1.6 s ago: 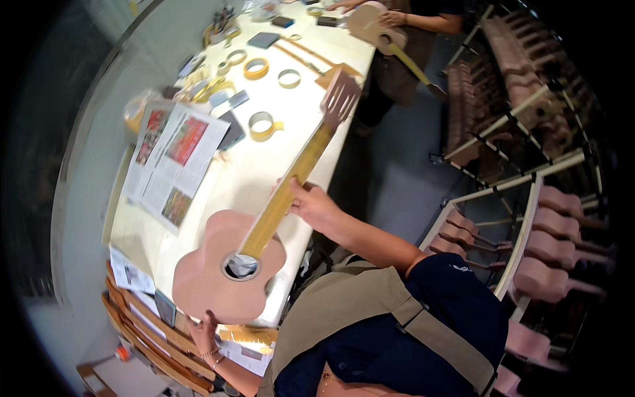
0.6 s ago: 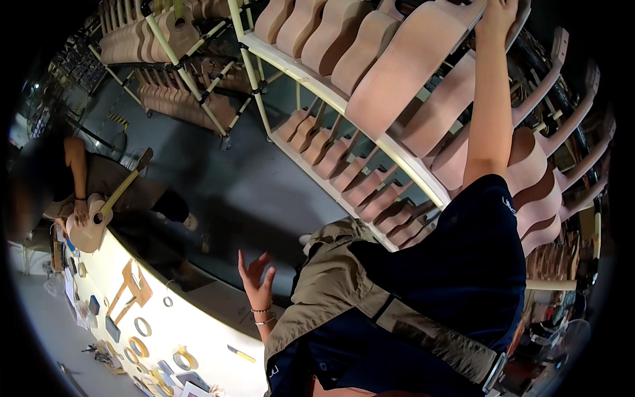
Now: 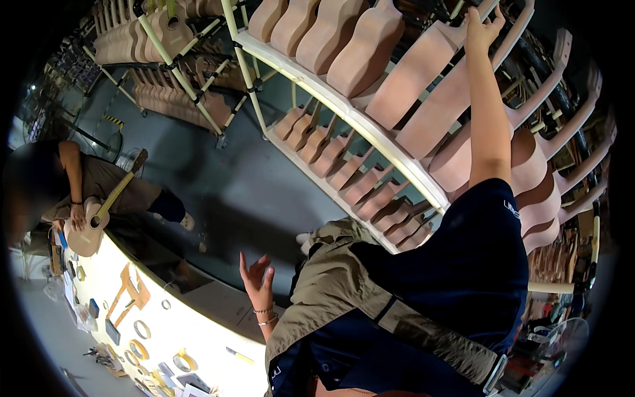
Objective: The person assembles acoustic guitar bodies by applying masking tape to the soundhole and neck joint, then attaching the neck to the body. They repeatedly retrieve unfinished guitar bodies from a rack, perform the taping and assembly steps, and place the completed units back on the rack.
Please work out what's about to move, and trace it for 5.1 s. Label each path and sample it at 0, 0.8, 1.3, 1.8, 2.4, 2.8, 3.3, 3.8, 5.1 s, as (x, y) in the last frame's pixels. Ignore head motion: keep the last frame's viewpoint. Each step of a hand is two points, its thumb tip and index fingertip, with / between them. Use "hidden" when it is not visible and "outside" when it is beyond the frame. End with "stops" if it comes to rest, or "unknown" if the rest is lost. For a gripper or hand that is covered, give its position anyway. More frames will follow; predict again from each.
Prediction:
unfinished guitar with taped fretboard: (415, 71) (393, 80) (393, 80) hidden hidden hidden hidden hidden hidden
unfinished guitar with taped fretboard and dark headstock: (365, 50) (379, 45) (291, 104) (253, 378) outside outside stops
strip of yellow masking tape: hidden hidden hidden (201, 365) (237, 374) stops
left hand: (272, 269)/(242, 253) (266, 266)/(239, 256) (261, 299)/(242, 292) outside/(292, 395) (267, 396)/outside (235, 391)/(232, 395) (233, 394)/(238, 396) (241, 390)/(237, 389) outside/(213, 392)
right hand: (473, 9)/(494, 3) outside (243, 5)/outside (170, 330)/(179, 339) (229, 364)/(237, 358) (220, 363)/(218, 360) (222, 366)/(220, 361) (182, 393)/(193, 375) (213, 389)/(208, 390)

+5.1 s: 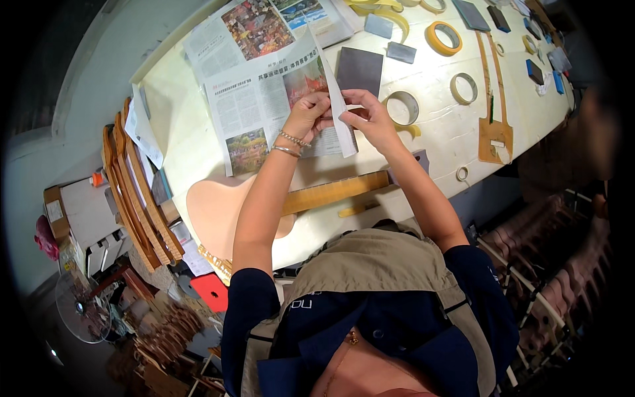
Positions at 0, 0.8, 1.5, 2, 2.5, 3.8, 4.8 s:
newspaper sheet with red photo: (276, 109) (278, 114) (295, 113) (288, 113) (180, 122) (247, 218) (252, 205)
newspaper sheet with blue band: hidden hidden hidden hidden (311, 44) (238, 128) (238, 128)
left hand: (325, 97)/(333, 98) (353, 126)/(352, 116) (354, 122)/(355, 116) (350, 108)/(346, 111) (143, 164)/(142, 143) (244, 201)/(232, 180) (246, 202)/(242, 161)
right hand: (343, 115)/(342, 95) (348, 110)/(352, 97) (364, 111)/(370, 96) (356, 117)/(365, 102) (374, 32)/(393, 22) (335, 159)/(337, 154) (334, 161)/(340, 162)

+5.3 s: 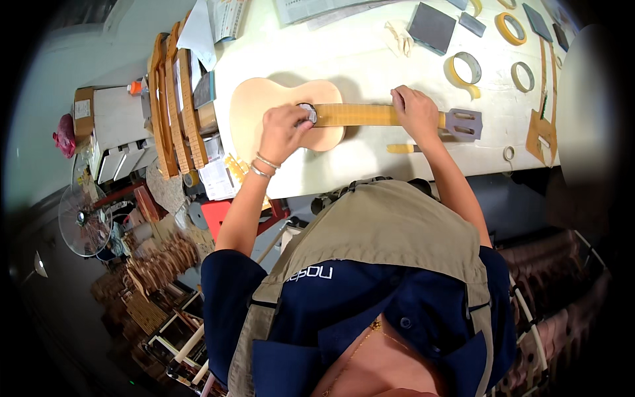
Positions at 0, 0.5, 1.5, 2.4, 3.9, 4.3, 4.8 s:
unfinished guitar with taped fretboard and dark headstock: (310, 116) (315, 112) (437, 116) (447, 109) (297, 104) stops
newspaper sheet with red photo: (306, 113) hidden hidden hidden (290, 104) stops
small roll of thin white tape: (508, 153) (508, 153) (483, 190) (478, 190) (489, 136) stops
strip of yellow masking tape: (379, 115) (406, 116) hidden hidden (397, 112) stops
left hand: (310, 127)/(307, 111) (346, 116)/(343, 99) (361, 116)/(367, 119) (356, 103)/(366, 110) (350, 111)/(360, 93) (348, 111)/(362, 97) (365, 111)/(350, 119)
right hand: (395, 93)/(401, 96) (418, 133)/(418, 134) (473, 187)/(472, 180) (475, 187)/(469, 163) (424, 123)/(421, 101) stops

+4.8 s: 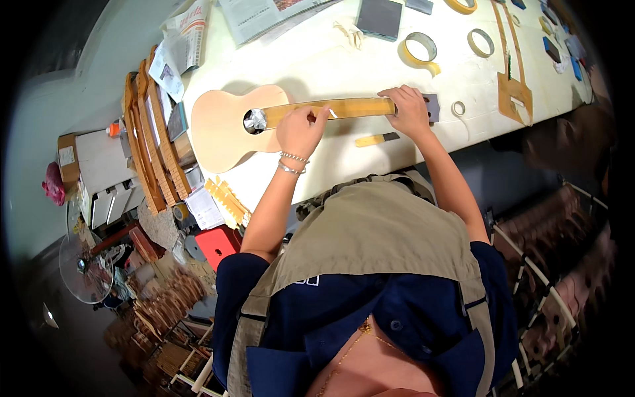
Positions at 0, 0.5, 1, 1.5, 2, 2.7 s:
strip of yellow masking tape: (357, 107) (196, 45) (242, 226) (247, 217) stops
left hand: (327, 112)/(315, 123) (157, 128)/(174, 118) (224, 215)/(212, 213) (231, 163)/(220, 166) (294, 117)/(291, 114) (237, 213)/(233, 208)
right hand: (392, 111)/(383, 95) (394, 107)/(388, 82) (401, 105)/(388, 86) (402, 107)/(390, 89) stops

